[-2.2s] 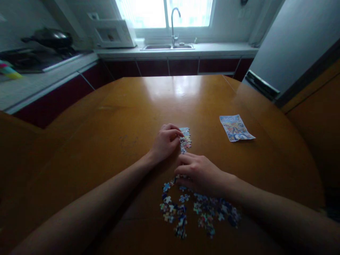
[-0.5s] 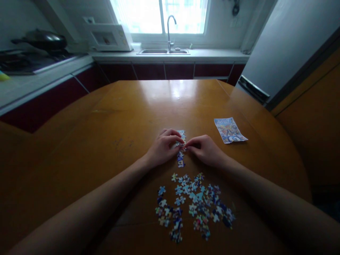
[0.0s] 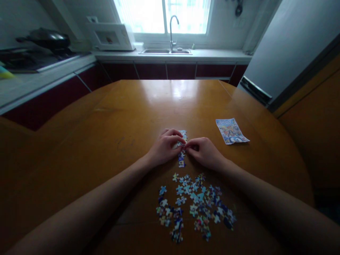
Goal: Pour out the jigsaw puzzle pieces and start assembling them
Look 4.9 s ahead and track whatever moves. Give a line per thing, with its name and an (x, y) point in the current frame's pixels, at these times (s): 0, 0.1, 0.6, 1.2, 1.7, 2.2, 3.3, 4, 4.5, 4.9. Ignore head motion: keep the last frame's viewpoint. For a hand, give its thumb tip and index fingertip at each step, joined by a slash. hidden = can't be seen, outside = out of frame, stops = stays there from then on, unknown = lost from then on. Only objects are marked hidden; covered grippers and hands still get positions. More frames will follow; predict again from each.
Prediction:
left hand: (183, 146)/(185, 145) (183, 146)/(185, 145) (182, 146)/(186, 145) (175, 147)/(184, 152) (175, 143)/(184, 149) (174, 141)/(181, 145) stops
right hand: (187, 149)/(183, 151) (187, 149)/(184, 150) (188, 146)/(187, 147) (192, 151)/(186, 154) (194, 146)/(191, 149) (194, 146)/(190, 149) (194, 145)/(190, 147) (196, 151)/(193, 154) (196, 153)/(193, 155) (198, 156)/(194, 158)

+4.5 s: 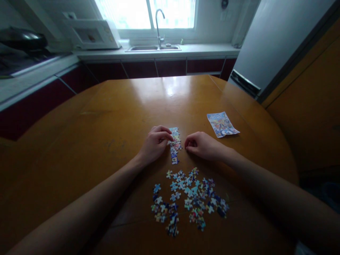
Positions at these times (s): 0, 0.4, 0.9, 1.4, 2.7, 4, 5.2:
dark blue jigsaw piece: hidden (174, 220) (174, 220) (173, 218) (182, 145) (179, 151) (178, 152)
left hand: (166, 138)/(173, 143) (167, 138)/(173, 143) (167, 138)/(173, 143) (166, 139)/(173, 143) (167, 140)/(174, 143) (177, 146)/(179, 146) (177, 146)/(179, 146)
right hand: (188, 149)/(185, 151) (191, 152)/(187, 154) (189, 151)/(187, 154) (174, 213)/(175, 216) (181, 148)/(177, 147) (182, 152)/(178, 157) (183, 152)/(181, 158)

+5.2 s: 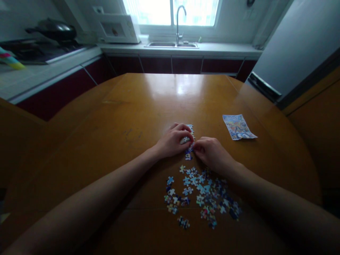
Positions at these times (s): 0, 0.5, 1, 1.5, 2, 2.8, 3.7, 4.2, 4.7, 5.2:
left hand: (191, 143)/(193, 142) (190, 139)/(192, 138) (188, 136)/(192, 129) (186, 134)/(190, 128) (185, 133)/(190, 129) (190, 142)/(195, 132) (188, 136)/(192, 129) (186, 134)/(191, 129) stops
right hand: (196, 149)/(194, 154) (204, 141)/(200, 141) (199, 149)/(198, 152) (190, 161)/(195, 160) (190, 155)/(194, 157) (203, 140)/(205, 145) stops

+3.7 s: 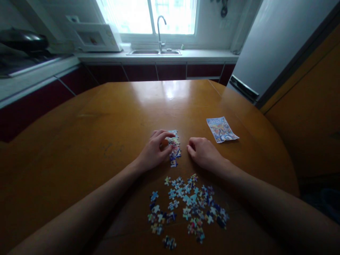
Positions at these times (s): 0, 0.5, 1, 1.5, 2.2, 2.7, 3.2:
left hand: (173, 145)/(176, 138) (170, 143)/(175, 138) (170, 144)/(175, 138) (170, 143)/(174, 138) (168, 142)/(172, 139) stops

